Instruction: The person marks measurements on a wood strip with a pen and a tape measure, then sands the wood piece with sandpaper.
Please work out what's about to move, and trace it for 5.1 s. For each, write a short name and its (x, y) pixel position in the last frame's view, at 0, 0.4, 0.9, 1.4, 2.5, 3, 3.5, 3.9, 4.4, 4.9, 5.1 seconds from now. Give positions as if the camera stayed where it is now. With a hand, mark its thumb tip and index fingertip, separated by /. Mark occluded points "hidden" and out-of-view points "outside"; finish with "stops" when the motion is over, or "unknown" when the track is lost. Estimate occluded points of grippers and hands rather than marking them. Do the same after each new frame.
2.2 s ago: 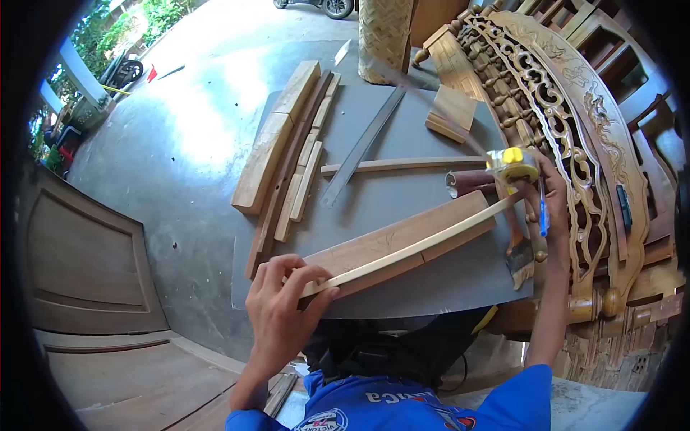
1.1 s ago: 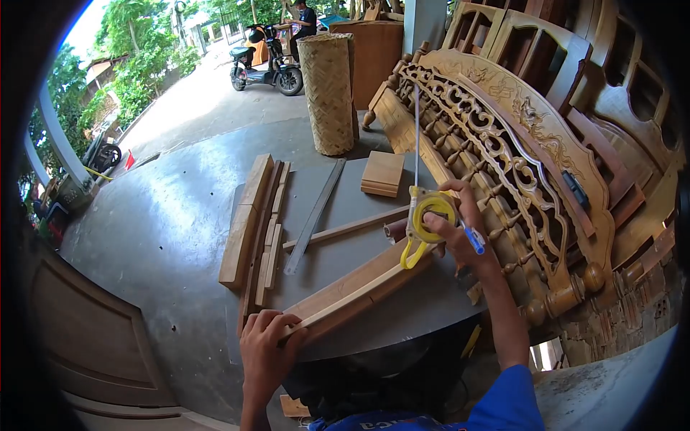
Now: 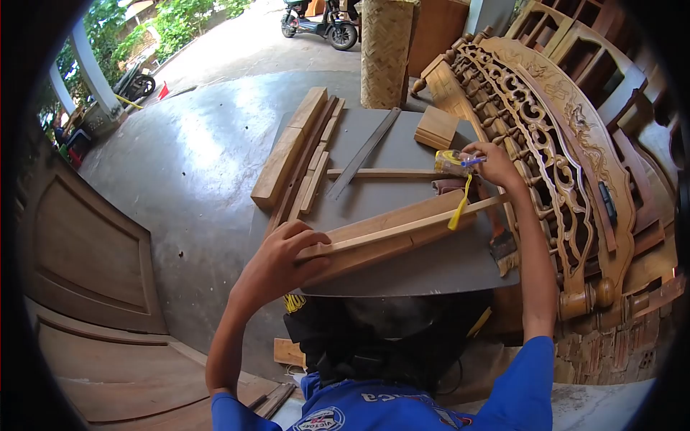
long thin pale wood strip: (401, 228) (398, 231) (385, 234) (379, 239) (405, 226) (410, 223) (417, 216) (414, 212) (415, 205) stops
blue and clear pen: (469, 162) (440, 184) (406, 196) (403, 221) (386, 233) (385, 230) (400, 210) (397, 204) (397, 198) stops
left hand: (326, 261)/(323, 245) (327, 266)/(327, 252) (322, 268)/(317, 251) (320, 264)/(318, 260) (323, 266)/(315, 263) (322, 267)/(315, 266) (323, 253)/(317, 251) (323, 243)/(317, 243) (327, 233)/(322, 232) stops
right hand: (465, 158)/(466, 150) (432, 149)/(388, 183) (374, 176)/(362, 201) (365, 204)/(365, 196) (339, 234)/(364, 235) (341, 234)/(364, 233) (353, 213)/(380, 221) (352, 205)/(378, 214) (358, 200)/(380, 205) stops

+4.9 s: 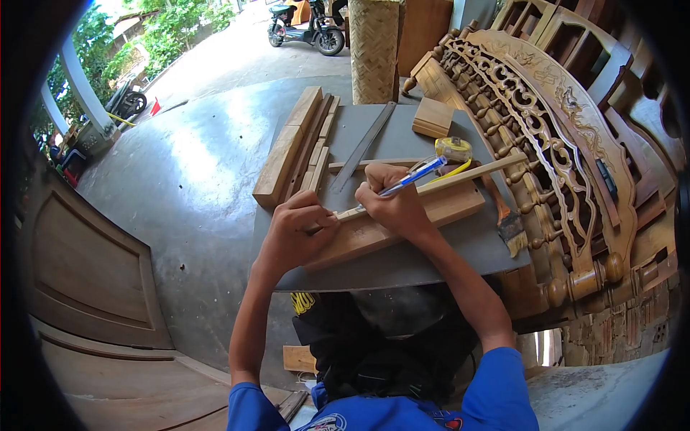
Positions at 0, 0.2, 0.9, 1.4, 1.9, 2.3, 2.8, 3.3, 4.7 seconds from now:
long thin pale wood strip: (422, 190) (421, 189) (427, 187) (427, 186) (427, 185) (427, 187) (432, 184) (431, 183) (436, 180)
blue and clear pen: (403, 182) (403, 182) (412, 178) (407, 177) (409, 177) (408, 178) (413, 175) (411, 173) (419, 169)
right hand: (363, 187)/(386, 192) (362, 187)/(385, 191) (372, 183)/(394, 190) (369, 185)/(392, 191) (371, 185)/(391, 190) (370, 186)/(393, 191) (377, 181)/(399, 186) (375, 182)/(397, 185) (383, 178)/(404, 184)

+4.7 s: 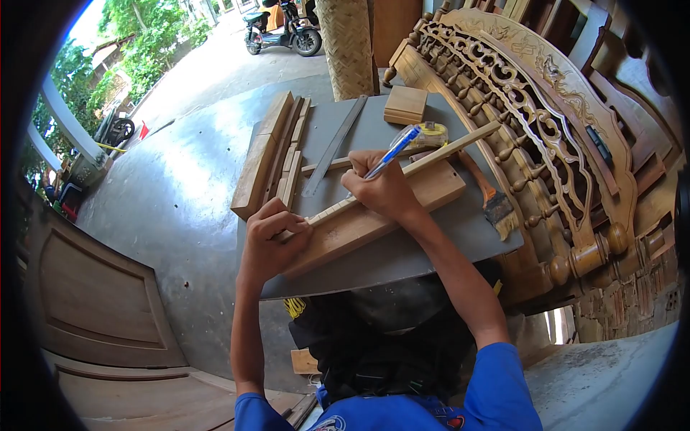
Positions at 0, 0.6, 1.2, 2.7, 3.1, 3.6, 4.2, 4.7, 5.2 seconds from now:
right hand: (348, 176)/(370, 179) (348, 178)/(372, 181) (354, 170)/(380, 174) (354, 173)/(378, 176) (355, 174)/(379, 175) (354, 176)/(379, 177) (358, 168)/(383, 169) stops

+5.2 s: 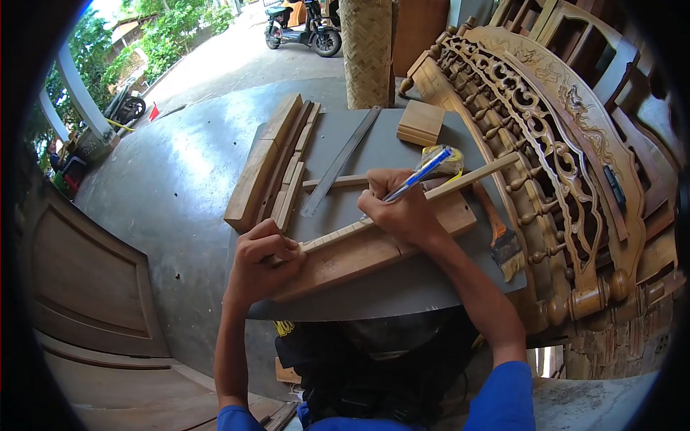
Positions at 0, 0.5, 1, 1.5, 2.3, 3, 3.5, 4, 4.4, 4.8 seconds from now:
long thin pale wood strip: (427, 196) (428, 197) (428, 196) (433, 195) (434, 194) (433, 196) (434, 195) (386, 214) stops
blue and clear pen: (406, 184) (407, 183) (407, 182) (415, 177) (413, 178) (412, 179) (412, 180) (423, 174) stops

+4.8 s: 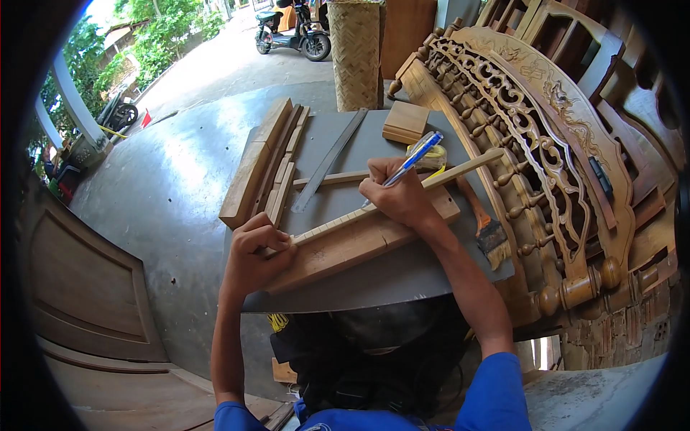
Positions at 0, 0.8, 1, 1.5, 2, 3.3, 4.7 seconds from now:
long thin pale wood strip: (372, 207) (373, 207) (372, 206) (373, 206) (372, 209) (314, 232) (341, 217)
blue and clear pen: (403, 168) (402, 169) (403, 168) (404, 168) (403, 169) (358, 205) (352, 212)
left hand: (291, 246)/(278, 250) (292, 246)/(280, 250) (291, 246)/(279, 249) (291, 247)/(280, 249) (291, 246)/(278, 249) (293, 248)/(291, 235) (294, 246)/(288, 235)

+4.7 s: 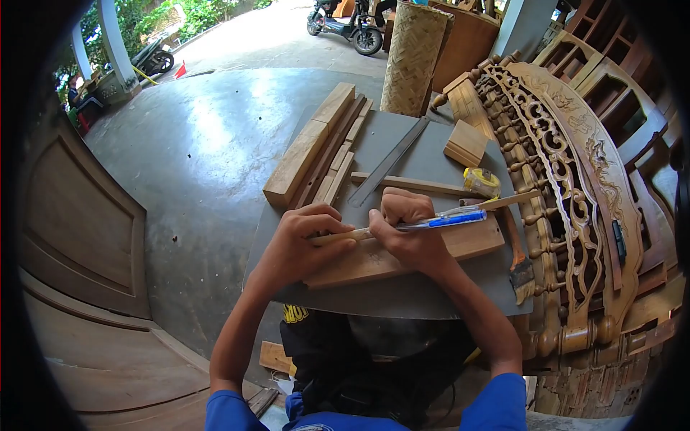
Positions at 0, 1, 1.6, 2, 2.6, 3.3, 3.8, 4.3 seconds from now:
long thin pale wood strip: (410, 225) (425, 224) (428, 223) (428, 223) (431, 224) (433, 223) (435, 224) (451, 227)
blue and clear pen: (427, 224) (437, 225) (438, 224) (432, 227) (436, 226) (440, 225) (436, 228) (454, 224)
right hand: (373, 214)/(402, 222) (387, 211)/(416, 221) stops

